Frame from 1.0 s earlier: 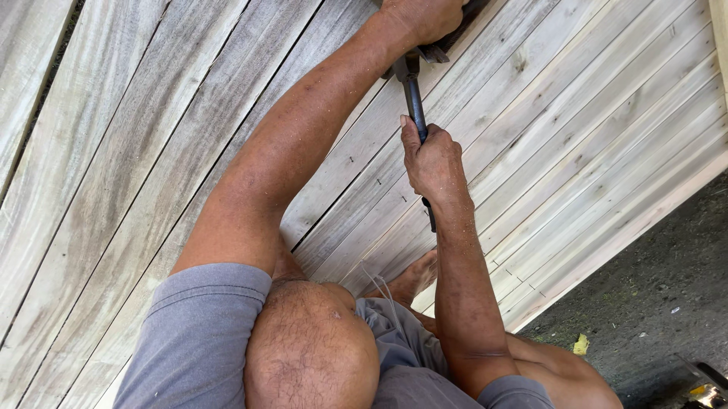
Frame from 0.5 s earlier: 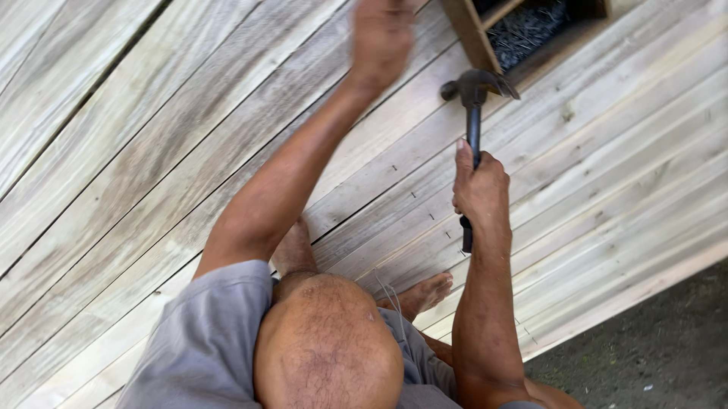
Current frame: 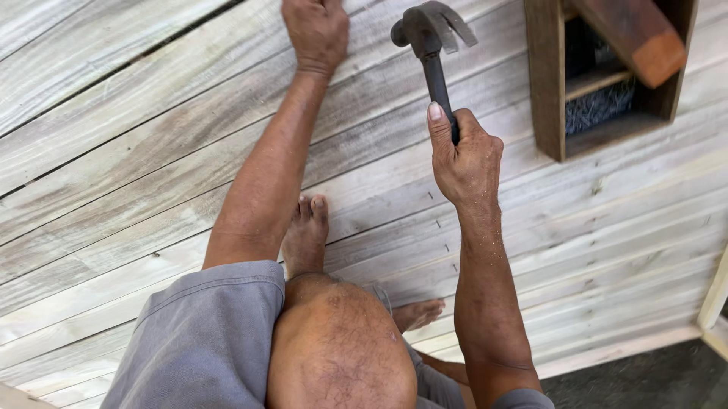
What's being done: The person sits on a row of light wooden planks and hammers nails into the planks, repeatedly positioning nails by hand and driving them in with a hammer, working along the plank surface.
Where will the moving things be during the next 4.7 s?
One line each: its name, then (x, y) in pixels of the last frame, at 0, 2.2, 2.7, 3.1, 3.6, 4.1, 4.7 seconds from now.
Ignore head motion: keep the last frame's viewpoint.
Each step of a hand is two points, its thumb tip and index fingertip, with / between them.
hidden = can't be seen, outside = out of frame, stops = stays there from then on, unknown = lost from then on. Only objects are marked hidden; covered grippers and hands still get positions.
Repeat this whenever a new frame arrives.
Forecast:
claw hammer with black handle: (437, 82) (505, 216) (511, 220) (515, 221) (459, 219) (451, 242) (428, 221)
right hand: (434, 105)/(442, 142) (496, 224)/(480, 250) (502, 225)/(483, 254) (505, 227)/(490, 254) (446, 238)/(449, 254) (438, 257)/(443, 264) (419, 238)/(427, 249)

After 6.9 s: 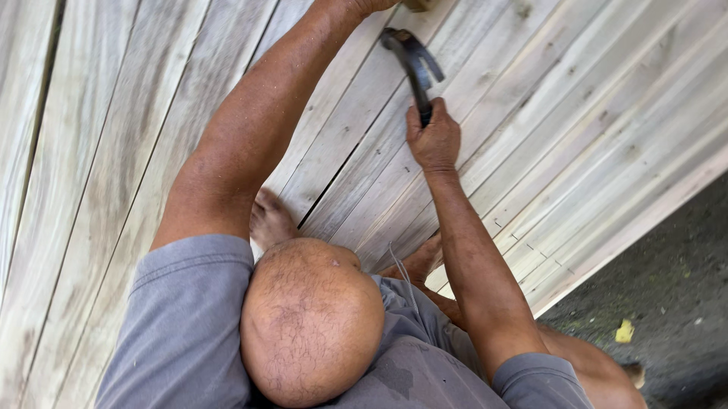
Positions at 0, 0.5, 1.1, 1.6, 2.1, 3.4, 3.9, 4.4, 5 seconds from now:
claw hammer with black handle: (420, 89) (405, 81) (336, 108) (317, 108) (319, 105) (393, 90) (392, 88) (396, 82) (302, 64)
small metal nail: hidden (251, 53) (273, 73) (273, 75) (274, 74) hidden hidden hidden hidden
right hand: (409, 99)/(422, 108) (395, 105)/(410, 117) (331, 134)/(348, 142) (318, 134)/(337, 144) (322, 132)/(344, 142) (388, 102)/(402, 111) (387, 103)/(401, 114) (391, 95)/(405, 105) (298, 94)/(326, 111)

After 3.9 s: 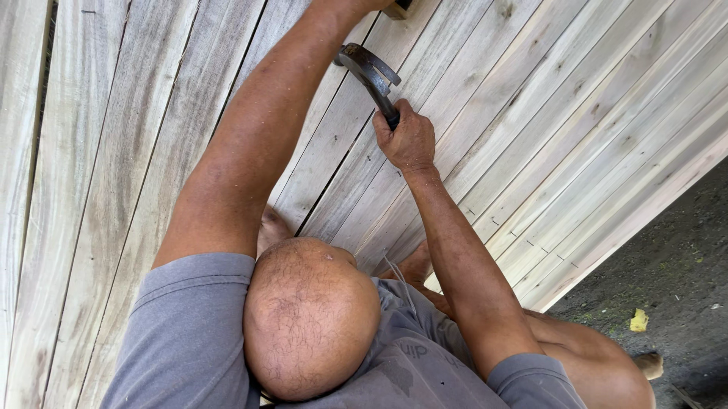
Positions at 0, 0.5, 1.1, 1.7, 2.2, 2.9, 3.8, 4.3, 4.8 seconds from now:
claw hammer with black handle: (379, 94) (382, 88) (284, 79) (259, 69) (254, 84) (257, 82) (376, 76) (375, 78) (378, 71)
right hand: (374, 109)/(389, 119) (378, 101)/(392, 111) (282, 108)/(312, 123) (261, 100)/(293, 110) (256, 115)/(287, 120) (252, 109)/(279, 110) (367, 92)/(381, 105) (367, 94)/(379, 110) (369, 87)/(383, 99)

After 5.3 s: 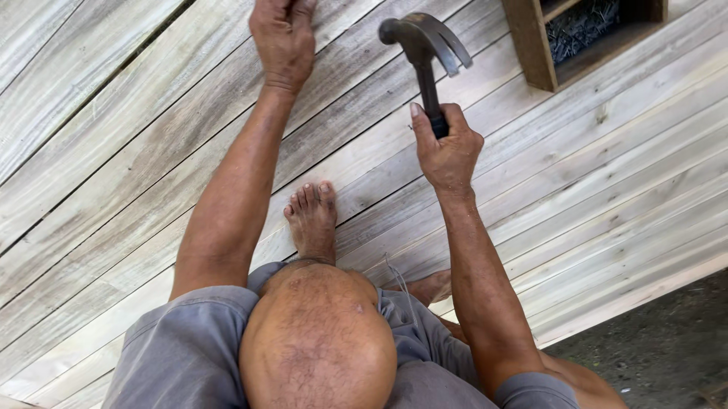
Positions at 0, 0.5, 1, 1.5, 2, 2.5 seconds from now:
claw hammer with black handle: (428, 86) (409, 57) (416, 53) (420, 54) (409, 29) (411, 30)
right hand: (415, 108)/(427, 120) (401, 79)/(415, 93) (408, 77)/(419, 91) (411, 78)/(419, 92) (399, 56)/(412, 58) (400, 57)/(416, 39)

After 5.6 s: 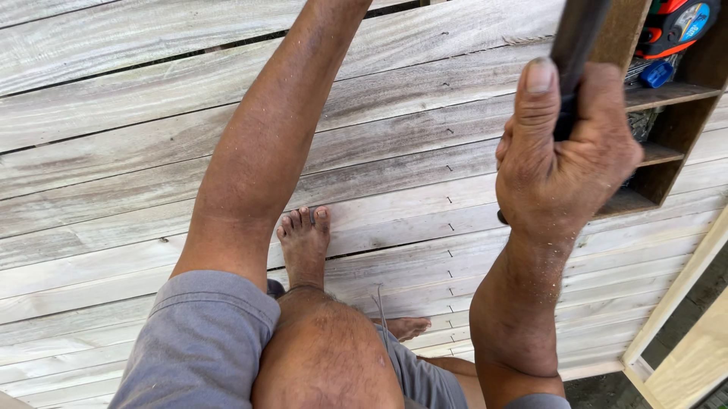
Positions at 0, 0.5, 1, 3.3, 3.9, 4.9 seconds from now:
claw hammer with black handle: (574, 51) outside outside (530, 110) (551, 209) (467, 189)
right hand: (541, 79)/(530, 115) (573, 6)/(585, 4) outside/(540, 31) (512, 126)/(499, 152) (556, 257)/(512, 245) (459, 237)/(465, 223)

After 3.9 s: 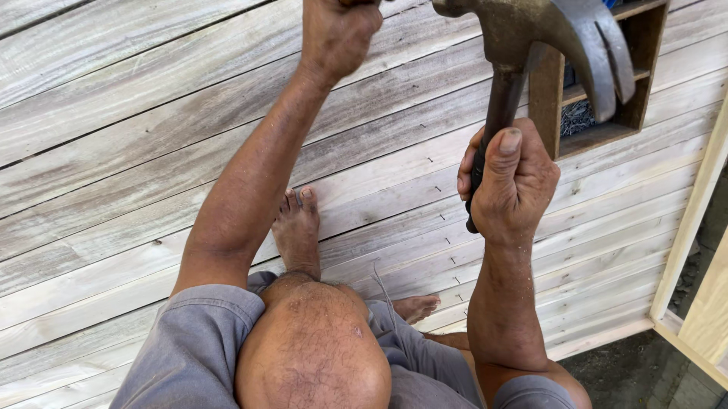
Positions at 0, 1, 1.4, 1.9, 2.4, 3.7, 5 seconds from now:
claw hammer with black handle: (504, 97) (430, 112) (404, 126) (423, 159) (421, 169) (433, 17) (466, 113)
left hand: (369, 13)/(367, 24) (397, 39)/(393, 37) (394, 52)/(386, 49) (395, 51)/(387, 47) (395, 55)/(384, 47) (388, 35)/(383, 41) unknown
right hand: (514, 136)/(480, 151) (429, 159)/(437, 151) (420, 163)/(430, 158) (414, 159)/(423, 143) (404, 162)/(412, 153) (430, 50)/(436, 63) (456, 124)/(455, 152)

